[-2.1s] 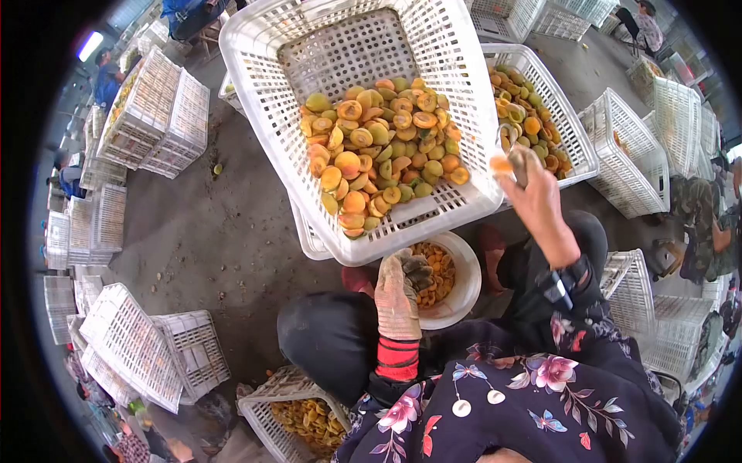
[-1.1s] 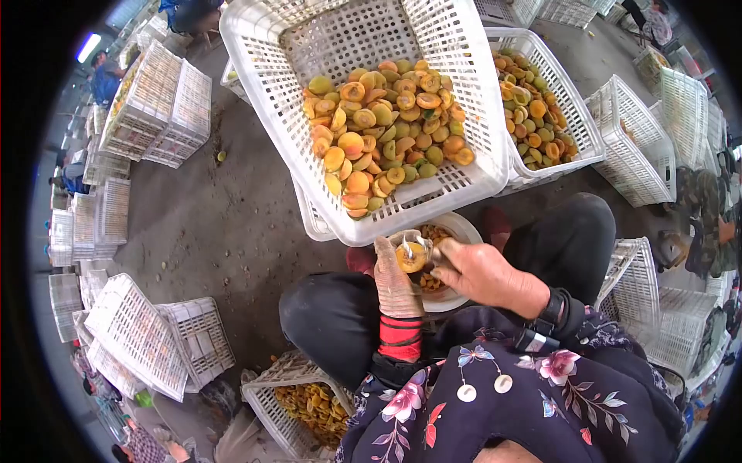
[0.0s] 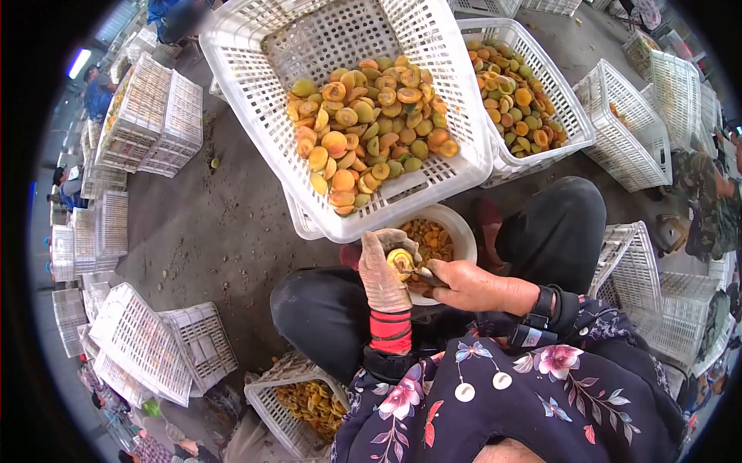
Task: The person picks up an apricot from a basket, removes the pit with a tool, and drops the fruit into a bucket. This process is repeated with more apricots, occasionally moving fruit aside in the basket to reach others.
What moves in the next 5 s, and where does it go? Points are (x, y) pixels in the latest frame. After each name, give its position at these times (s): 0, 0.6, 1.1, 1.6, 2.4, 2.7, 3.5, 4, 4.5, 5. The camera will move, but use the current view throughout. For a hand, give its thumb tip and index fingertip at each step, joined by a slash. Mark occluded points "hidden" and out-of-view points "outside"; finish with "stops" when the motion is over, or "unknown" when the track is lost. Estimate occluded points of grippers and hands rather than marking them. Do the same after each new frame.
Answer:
metal pitting tool: (420, 273) (418, 283) (412, 247) (408, 238) (401, 225) (414, 255) (420, 277) (432, 186) (405, 158) (408, 163)
orange apricot half: (448, 148) (448, 148) (448, 148) (434, 139) (402, 249) (397, 252) (384, 252) (431, 213) hidden hidden
left hand: (362, 233)/(399, 237) (366, 230)/(402, 239) (370, 233)/(397, 224) (382, 229)/(400, 225) (372, 228)/(399, 223) (360, 232)/(398, 235) (350, 236)/(383, 236) (375, 230)/(403, 223) (384, 228)/(403, 223) (381, 229)/(395, 221)
right hand: (433, 293)/(433, 278) (428, 302)/(428, 288) (427, 262)/(429, 248) (456, 148)/(457, 144) (410, 250)/(415, 232) (433, 273)/(439, 261) (433, 294)/(433, 280) (446, 207)/(448, 191) (414, 166)/(420, 162) (416, 188)/(431, 188)

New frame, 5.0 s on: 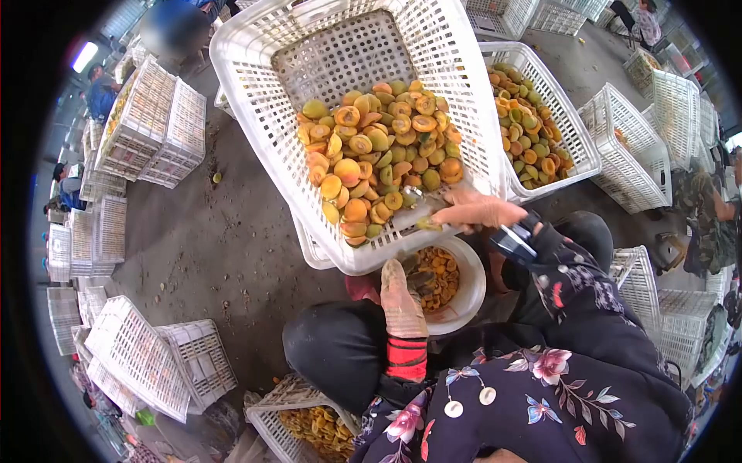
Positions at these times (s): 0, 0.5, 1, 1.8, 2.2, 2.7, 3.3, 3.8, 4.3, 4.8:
metal pitting tool: (425, 198) (439, 289) (434, 297) (444, 314) (438, 305) (434, 271) (474, 237) (396, 184) (404, 229) (428, 293)
green apricot half: (428, 223) (421, 276) (418, 287) (426, 298) (397, 285) (434, 292) (459, 246) hidden hidden hidden
yellow-green apricot half: hidden hidden hidden hidden hidden hidden hidden hidden (404, 261) (413, 292)
left hand: (397, 265)/(410, 256) (395, 269)/(418, 258) (389, 270)/(418, 271) (408, 274)/(433, 283) (380, 268)/(397, 268) (421, 273)/(433, 268) (441, 285)/(443, 265) (418, 271)/(421, 262) (380, 271)/(392, 257) (376, 273)/(414, 263)
right hand: (434, 224)/(448, 223) (456, 307)/(462, 291) (444, 314)/(454, 300) (455, 337)/(447, 335) (456, 323)/(457, 309) (442, 292)/(443, 276) (475, 244)/(481, 234) (401, 198)/(411, 193) (407, 255)/(411, 253) (452, 311)/(453, 299)

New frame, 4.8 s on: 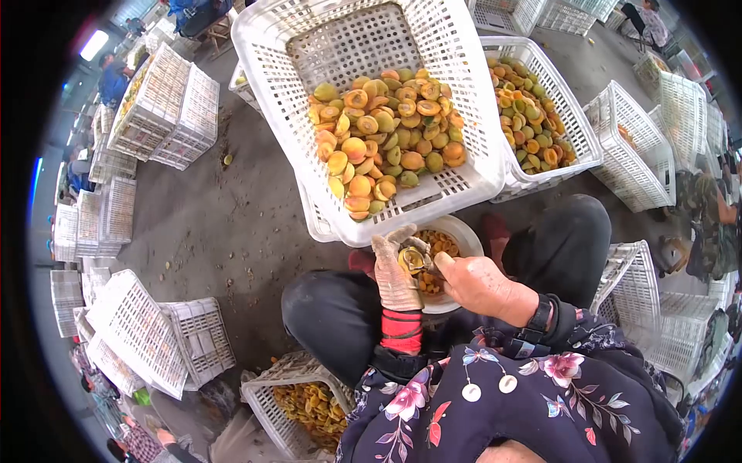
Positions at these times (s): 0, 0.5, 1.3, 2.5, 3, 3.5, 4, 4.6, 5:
metal pitting tool: (424, 262) (427, 264) (431, 278) (436, 285) (426, 251) (399, 178) (400, 176) (427, 256) (427, 257)
yellow-green apricot half: (410, 259) (410, 261) (410, 266) (416, 264) (427, 267) hidden hidden hidden hidden
left hand: (374, 237)/(412, 233) (377, 235)/(405, 222) (384, 235)/(414, 232) (382, 234)/(422, 231) (392, 238)/(416, 223) (398, 237)/(407, 229) (390, 237)/(400, 229) (379, 237)/(404, 231) (390, 236)/(410, 236)
right hand: (447, 281)/(449, 268) (451, 282)/(454, 271) (438, 301)/(441, 299) (440, 305)/(438, 305) (433, 268)/(436, 253) (412, 188)/(410, 178) (404, 192)/(406, 174) (443, 273)/(447, 260) (442, 273)/(446, 262)

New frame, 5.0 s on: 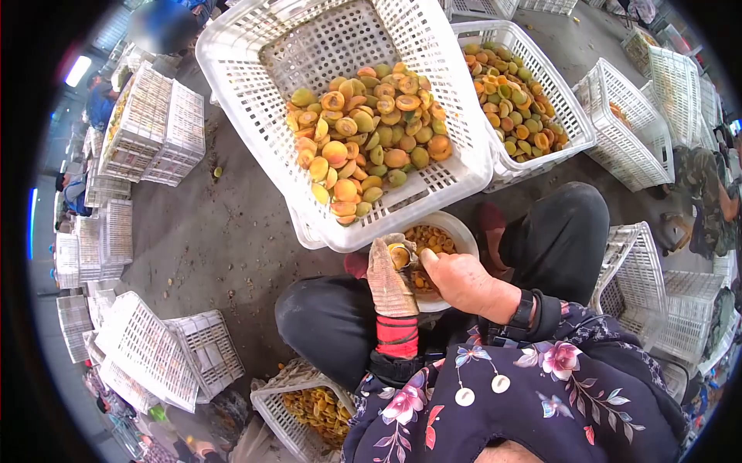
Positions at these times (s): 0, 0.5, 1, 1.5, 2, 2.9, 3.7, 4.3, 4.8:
metal pitting tool: (414, 259) (421, 271) (420, 249) (400, 171) (369, 193) (406, 242) (417, 273) (425, 287) (432, 273)
yellow-orange apricot half: (398, 255) (400, 259) (406, 260) (512, 138) hidden hidden hidden hidden hidden
yellow apricot half: hidden hidden hidden hidden hidden (385, 244) (399, 263) (408, 272) (391, 262)
left hand: (373, 242)/(396, 239) (383, 241)/(404, 245) (378, 243)/(401, 233) (392, 242)/(398, 233) (388, 241)/(401, 233) (379, 248)/(379, 238) (372, 243)/(402, 248) (391, 239)/(414, 259) (359, 243)/(382, 233)
right hand: (431, 274)/(434, 263) (426, 285)/(427, 289) (431, 264)/(432, 250) (418, 181)/(417, 172) (383, 199)/(378, 187) (417, 260)/(425, 244) (424, 292)/(429, 280) (433, 307)/(429, 297) (454, 286)/(453, 275)

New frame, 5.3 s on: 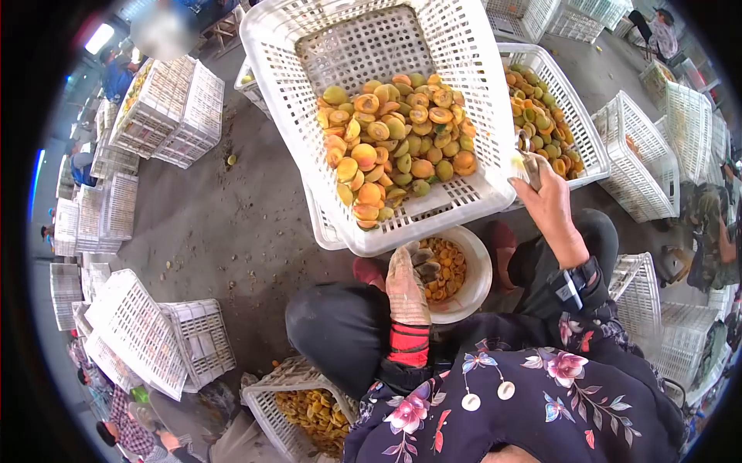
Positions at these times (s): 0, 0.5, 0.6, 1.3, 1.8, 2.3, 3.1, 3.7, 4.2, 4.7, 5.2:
metal pitting tool: (530, 163) (375, 187) (374, 186) (434, 261) (435, 281) (439, 289) (448, 296) (438, 313) (439, 280) (443, 302) (457, 275)
large orange apricot half: hidden (367, 194) (366, 193) (414, 256) (420, 276) (422, 281) (431, 286) (415, 275) (422, 273) (428, 282) (421, 275)
left hand: (398, 251)/(417, 246) (389, 257)/(393, 246) (393, 257)/(392, 246) (398, 255)/(401, 243) (388, 250)/(416, 258) (408, 248)/(424, 262) (418, 248)/(436, 269) (388, 244)/(413, 255) (392, 246)/(417, 243) (410, 248)/(435, 253) (398, 246)/(418, 243)
right hand: (508, 178)/(516, 163) (368, 202)/(382, 193) (365, 202)/(381, 192) (448, 280)/(452, 262) (449, 299)/(451, 285) (447, 312)/(446, 305) (454, 319)/(452, 317) (448, 322)/(454, 308) (437, 297)/(445, 282) (452, 324)/(454, 315) (468, 296)/(470, 280)

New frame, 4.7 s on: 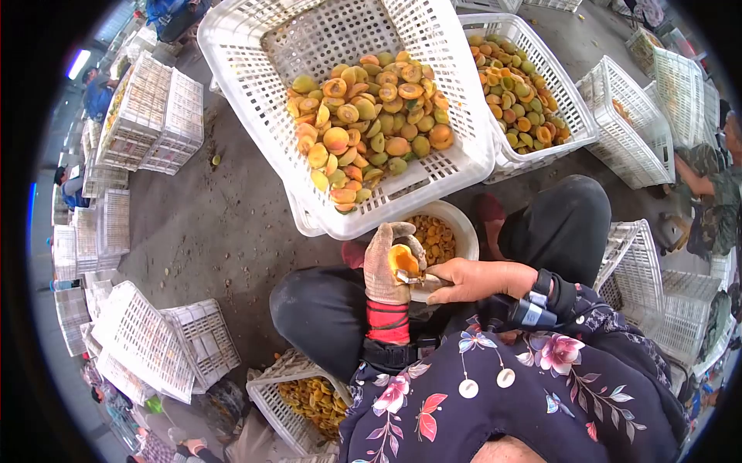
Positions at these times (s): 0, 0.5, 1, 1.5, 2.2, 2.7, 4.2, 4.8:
metal pitting tool: (421, 280) (434, 251) (497, 118) (369, 174) (409, 218) (418, 243) (415, 224) hidden
large orange apricot half: (402, 260) (398, 253) (514, 95) hidden hidden hidden hidden hidden
left hand: (380, 226)/(407, 230) (371, 226)/(392, 221) (387, 226)/(403, 222) (379, 231)/(387, 220) (375, 227)/(394, 217) (389, 240)/(378, 225) (374, 230)/(394, 220) (405, 234)/(400, 223)
right hand: (431, 302)/(434, 292) (448, 272)/(449, 255) (481, 136)/(489, 122) (382, 177)/(381, 174) (410, 244)/(418, 234) (437, 267)/(438, 255) (421, 246)/(423, 232) (441, 168)/(442, 163)

